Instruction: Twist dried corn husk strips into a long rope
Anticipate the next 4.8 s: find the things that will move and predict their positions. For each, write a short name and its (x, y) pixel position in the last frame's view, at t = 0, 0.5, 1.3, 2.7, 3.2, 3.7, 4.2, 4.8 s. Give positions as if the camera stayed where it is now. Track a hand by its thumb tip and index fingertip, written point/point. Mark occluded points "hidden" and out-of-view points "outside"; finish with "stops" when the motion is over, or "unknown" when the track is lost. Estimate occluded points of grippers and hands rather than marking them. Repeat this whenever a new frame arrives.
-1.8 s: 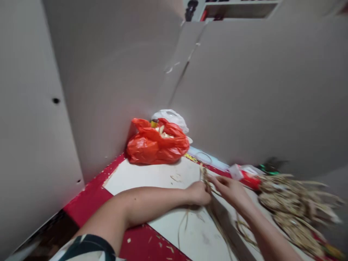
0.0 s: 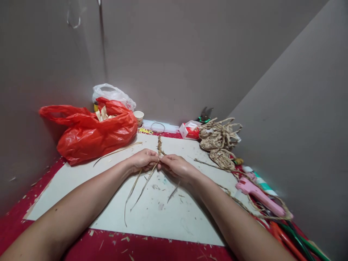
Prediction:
dried corn husk strip: hidden hidden hidden hidden hidden (140, 196) (132, 205) (132, 209)
left hand: (163, 159)/(159, 165) (158, 163)/(158, 166) (154, 155)/(155, 154) (163, 161)/(161, 165) (164, 161)/(161, 166) (165, 162)/(160, 166) (165, 162)/(160, 166) (161, 165)/(159, 171)
right hand: (156, 156)/(161, 167) (158, 160)/(163, 166) (157, 163)/(159, 165) (160, 174)/(167, 185) (180, 167)/(182, 168) (166, 155)/(168, 160) (161, 159)/(166, 167) (159, 160)/(166, 168)

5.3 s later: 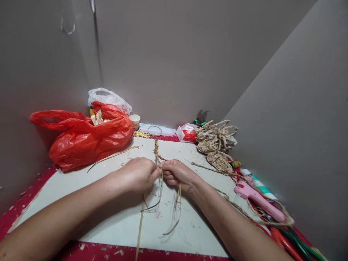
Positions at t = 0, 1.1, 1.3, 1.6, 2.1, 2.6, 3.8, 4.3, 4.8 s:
dried corn husk strip: (141, 221) (110, 210) (125, 207) (140, 204) (129, 192) (127, 197) (131, 202) (117, 202) (136, 204)
left hand: (159, 173)/(149, 182) (126, 174)/(125, 179) (143, 169)/(143, 172) (159, 166)/(154, 166) (152, 167)/(154, 166) (154, 166)/(153, 168) (157, 165)/(154, 165) (154, 164)/(154, 170) (156, 167)/(152, 170)

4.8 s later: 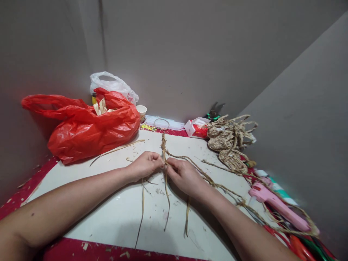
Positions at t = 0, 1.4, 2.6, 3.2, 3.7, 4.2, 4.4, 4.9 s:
left hand: (166, 163)/(161, 167) (168, 163)/(162, 169) (160, 158)/(161, 162) (165, 167)/(163, 175) (164, 165)/(161, 171) (164, 163)/(162, 169) (164, 163)/(160, 170) (162, 166)/(160, 172)
right hand: (167, 167)/(171, 174) (160, 161)/(165, 176) (160, 165)/(164, 171) (166, 171)/(168, 180) (166, 171)/(168, 183) (163, 172)/(171, 185) (166, 165)/(169, 171) (162, 171)/(163, 176)

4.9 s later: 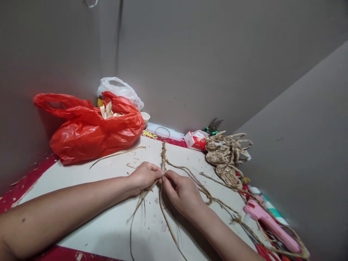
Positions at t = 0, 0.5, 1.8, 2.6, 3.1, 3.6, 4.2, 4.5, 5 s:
dried corn husk strip: (116, 153) (116, 153) (116, 153) (116, 153) (116, 153) (138, 169) (153, 205) (153, 204) (158, 139)
left hand: (163, 175)/(162, 181) (170, 170)/(164, 175) (163, 176)/(164, 181) (175, 198)/(167, 201) (157, 167)/(156, 174) (148, 155)/(148, 156) (162, 178)/(160, 181) (163, 180)/(160, 181) (150, 118)/(149, 125)
right hand: (164, 180)/(164, 185) (167, 168)/(165, 176) (164, 175)/(167, 184) (164, 176)/(167, 184) (164, 175)/(166, 183) (164, 174)/(165, 181) (161, 174)/(164, 184) stops

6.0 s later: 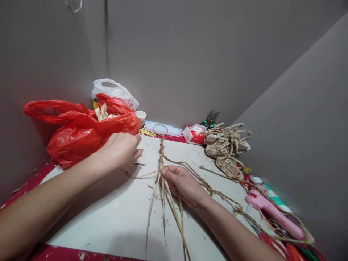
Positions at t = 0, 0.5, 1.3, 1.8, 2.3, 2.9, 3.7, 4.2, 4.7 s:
dried corn husk strip: (137, 161) (128, 193) (124, 176) (125, 174) (125, 182) (123, 191) (122, 189) (128, 198) (125, 195)
left hand: (143, 153)/(136, 153) (150, 171)/(153, 169) (135, 156)/(137, 157) (135, 157)/(135, 159) (159, 163)/(159, 169) (159, 174)/(155, 178) (162, 179)/(159, 171) (161, 167)/(159, 179) (161, 172)/(162, 179)

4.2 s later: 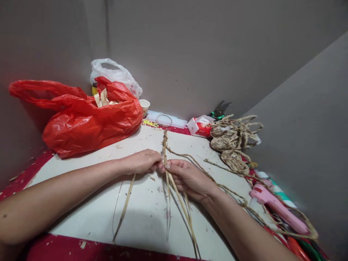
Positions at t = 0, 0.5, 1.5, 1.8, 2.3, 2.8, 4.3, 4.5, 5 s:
dried corn husk strip: (129, 192) (127, 188) (130, 195) (134, 194) (137, 195) (139, 195) (131, 193) stops
left hand: (165, 159)/(163, 171) (164, 164)/(165, 172) (164, 161)/(161, 168) (166, 163)/(160, 168) (161, 167)/(159, 173) (166, 167)/(160, 172) (165, 159)/(161, 167) (163, 158)/(159, 169) (161, 166)/(163, 175)
right hand: (165, 166)/(164, 172) (167, 164)/(166, 170) (164, 164)/(170, 171) (164, 169)/(167, 178) (169, 172)/(173, 181) (160, 179)/(162, 189) (165, 164)/(169, 174) (164, 164)/(169, 174) (163, 164)/(166, 175)

